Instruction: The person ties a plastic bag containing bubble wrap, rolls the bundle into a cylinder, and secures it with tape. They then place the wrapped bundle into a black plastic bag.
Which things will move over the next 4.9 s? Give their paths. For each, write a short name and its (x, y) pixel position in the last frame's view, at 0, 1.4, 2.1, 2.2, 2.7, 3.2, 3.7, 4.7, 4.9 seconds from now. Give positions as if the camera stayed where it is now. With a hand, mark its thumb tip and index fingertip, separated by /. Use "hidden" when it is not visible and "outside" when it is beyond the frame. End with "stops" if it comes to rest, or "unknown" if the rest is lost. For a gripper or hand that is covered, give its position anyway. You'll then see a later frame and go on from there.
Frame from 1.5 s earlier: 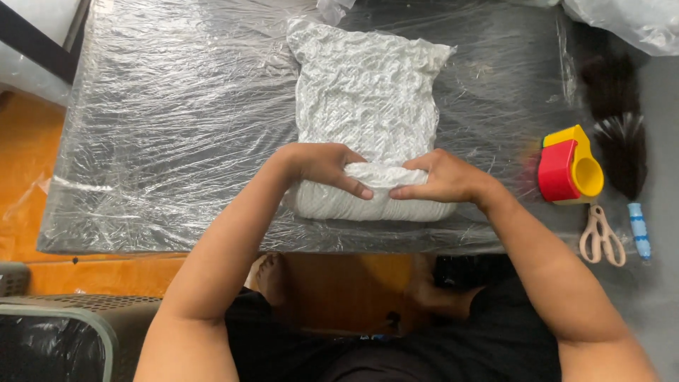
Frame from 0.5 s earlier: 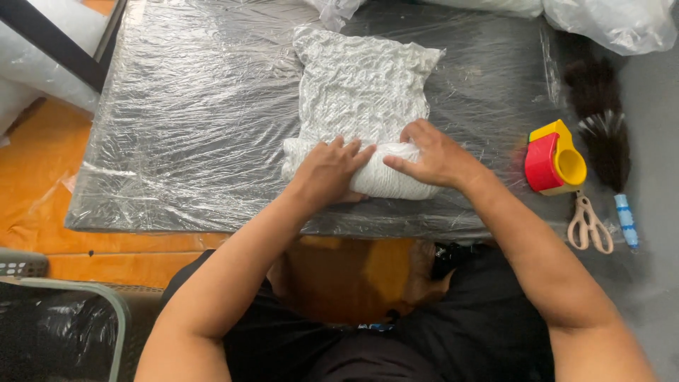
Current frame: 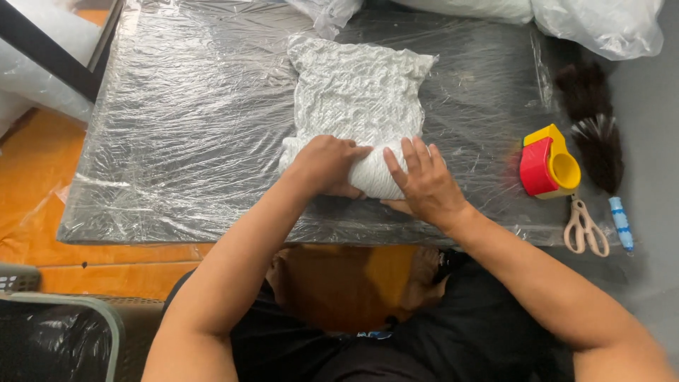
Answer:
white plastic-wrapped bundle: (361, 133) (365, 94) (374, 109) (377, 116) (368, 175) (368, 173) (366, 151) (372, 136) (370, 126)
left hand: (360, 197)/(368, 153) (377, 134)/(347, 100) (417, 156)/(395, 119) (426, 164)/(404, 128) (392, 229)/(358, 184) (387, 174)/(355, 168) (378, 122)/(351, 140) (377, 78)/(351, 97) (382, 62)/(352, 87)
right hand: (387, 203)/(383, 149) (393, 129)/(385, 99) (417, 166)/(441, 110) (425, 170)/(449, 119) (421, 231)/(415, 170) (413, 213)/(400, 147) (373, 181)/(376, 117) (372, 80)/(375, 94) (364, 65)/(378, 90)

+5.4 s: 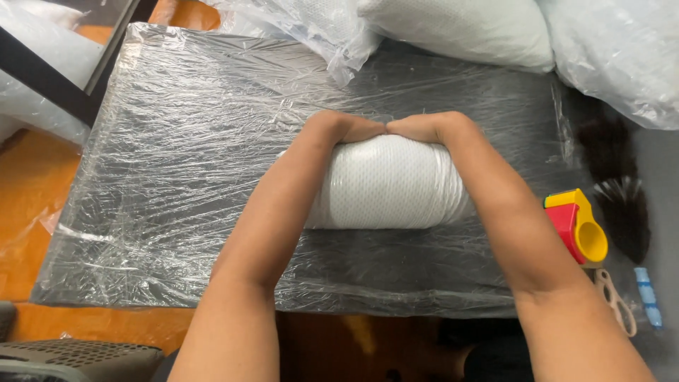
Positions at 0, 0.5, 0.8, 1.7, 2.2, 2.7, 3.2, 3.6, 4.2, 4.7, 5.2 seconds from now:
white plastic-wrapped bundle: (384, 183) (381, 212) (394, 246) (404, 289) (416, 277) (428, 235) (425, 234) (424, 235) (421, 244) stops
red and yellow tape dispenser: (576, 226) (576, 226) (576, 226) (576, 226) (576, 226) (576, 226) (576, 226) (576, 226) (569, 217) (577, 208) outside
left hand: (404, 126)/(371, 137) (391, 163)/(366, 161) (419, 288)/(387, 191) (394, 351)/(386, 260) (395, 331)/(403, 251) (405, 281)/(422, 227) (400, 281)/(439, 225) (400, 280)/(439, 234) (413, 271)/(433, 250) (404, 268)/(437, 250) (402, 256)/(437, 251)
right hand: (372, 126)/(398, 134) (399, 165)/(401, 172) (411, 235)/(416, 196) (408, 328)/(431, 260) (429, 325)/(450, 267) (435, 276)/(461, 246) (435, 271)/(456, 243) (436, 281)/(454, 246) (574, 237)/(614, 230) (581, 226)/(596, 230) outside

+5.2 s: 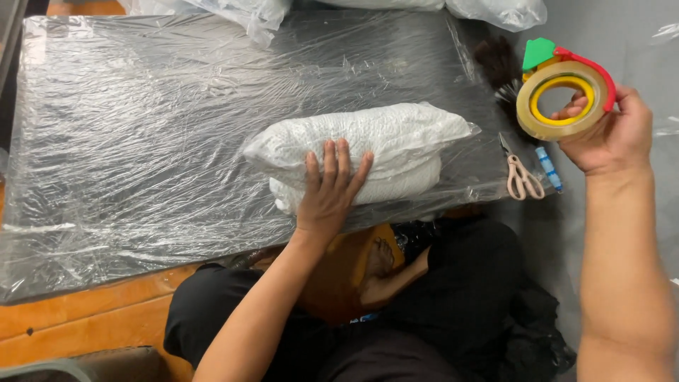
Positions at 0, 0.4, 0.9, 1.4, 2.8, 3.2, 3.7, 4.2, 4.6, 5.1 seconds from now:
white plastic-wrapped bundle: (359, 155) (352, 158) (340, 164) (343, 168) (370, 157) (371, 151) (373, 162) (374, 156) (380, 171) (379, 172)
red and yellow tape dispenser: (564, 95) (496, 113) (376, 153) (374, 159) (410, 280) (403, 266) (397, 272) (409, 272) (399, 278) (396, 274)
left hand: (346, 174)/(369, 155) (347, 178)/(369, 156) (348, 179)/(365, 157) (344, 182)/(351, 154) (362, 177)/(357, 130) (370, 203)/(360, 125) (369, 214)/(364, 139) (372, 213)/(363, 134) (368, 230)/(371, 154) (387, 237)/(368, 151)
right hand: (603, 90)/(587, 90) (546, 85)/(526, 99) (393, 119)/(389, 142) (365, 126)/(373, 147) (421, 292)/(412, 289) (414, 283)/(411, 279) (406, 289)/(404, 285) (420, 288)/(414, 294) (408, 288)/(405, 297) (402, 283)/(400, 293)

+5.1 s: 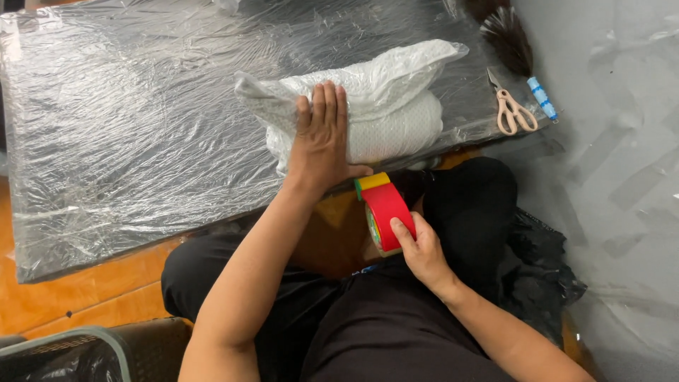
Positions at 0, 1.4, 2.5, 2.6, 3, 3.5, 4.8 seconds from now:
white plastic-wrapped bundle: (353, 110) (357, 112) (355, 110) (356, 110) (355, 117) (354, 115) (354, 93)
red and yellow tape dispenser: (385, 213) (377, 227) (468, 68) stops
left hand: (370, 177)/(339, 90) (366, 168)/(346, 95) (371, 163)/(340, 87) (370, 163)/(339, 87) (366, 167)/(339, 94) (370, 164)/(338, 89) (368, 145)/(333, 52)
right hand: (389, 220)/(390, 231) (379, 213)/(379, 226) (480, 38)/(499, 15) (468, 2)/outside (325, 49)/(339, 47) (312, 43)/(331, 38) (363, 139)/(375, 65)

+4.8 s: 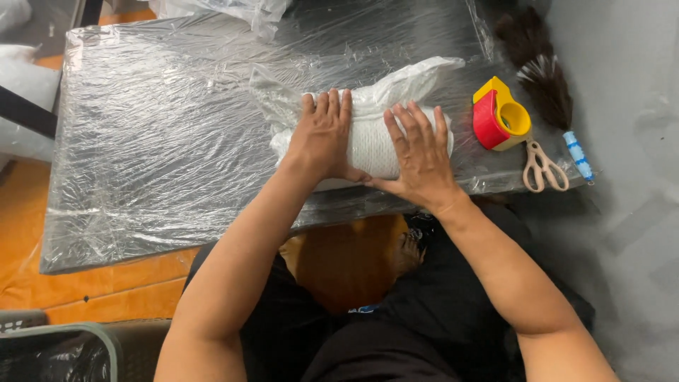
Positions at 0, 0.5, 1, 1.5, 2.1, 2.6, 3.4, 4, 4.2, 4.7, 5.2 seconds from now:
black plastic bag: (555, 313) (555, 313) (555, 313) (555, 313) (555, 313) (555, 313) (541, 319) (543, 324) (569, 321) (632, 247) (285, 93)
left hand: (372, 188)/(347, 93) (368, 189)/(347, 97) (371, 184)/(347, 100) (368, 184)/(346, 102) (368, 185)/(345, 99) (370, 184)/(344, 96) (383, 176)/(343, 91) (374, 162)/(339, 91) (369, 151)/(340, 94) (373, 131)/(364, 83) (241, 75)/(244, 76)
right hand: (369, 180)/(385, 112) (366, 153)/(380, 105) (340, 108)/(352, 89) (334, 106)/(356, 95) (348, 102)/(360, 79) (545, 224)/(542, 219) (488, 288)/(509, 267) (574, 286)/(580, 285) (662, 293)/(669, 296) outside (227, 26)/outside

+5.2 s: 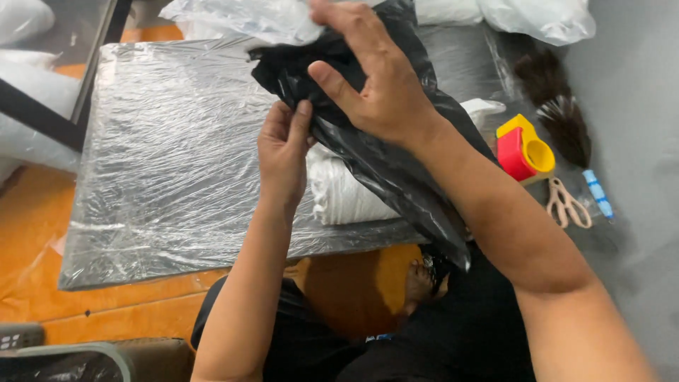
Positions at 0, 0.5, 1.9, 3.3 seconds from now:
black plastic bag: (382, 138) (259, 112) (236, 82) (193, 91)
left hand: (305, 107)/(307, 107) (190, 99)/(201, 86) (277, 128)/(278, 120) (207, 115)/(190, 106)
right hand: (319, 69)/(318, 21) (347, 217)/(329, 128) (287, 59)/(283, 73) (257, 86)/(247, 77)

